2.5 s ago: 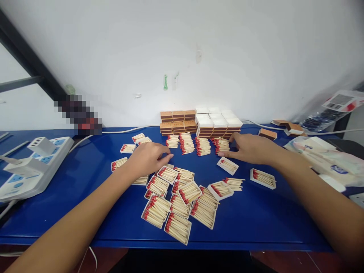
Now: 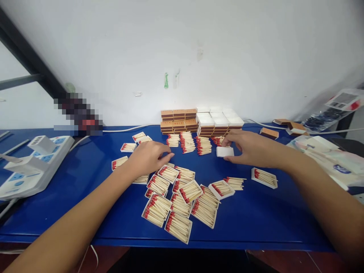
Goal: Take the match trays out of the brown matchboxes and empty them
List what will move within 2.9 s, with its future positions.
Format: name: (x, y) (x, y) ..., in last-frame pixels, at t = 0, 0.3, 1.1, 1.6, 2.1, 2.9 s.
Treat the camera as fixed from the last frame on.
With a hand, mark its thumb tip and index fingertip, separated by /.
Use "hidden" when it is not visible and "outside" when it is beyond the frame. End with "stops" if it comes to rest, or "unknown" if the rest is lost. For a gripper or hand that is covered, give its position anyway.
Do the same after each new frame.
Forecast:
white match tray: (225, 152) (226, 151) (232, 165) (231, 155) (219, 139) (202, 105)
right hand: (226, 157)/(223, 149) (227, 156)/(225, 148) (236, 170)/(233, 165) (230, 163)/(224, 156) (222, 134)/(223, 141) (205, 107)/(204, 109)

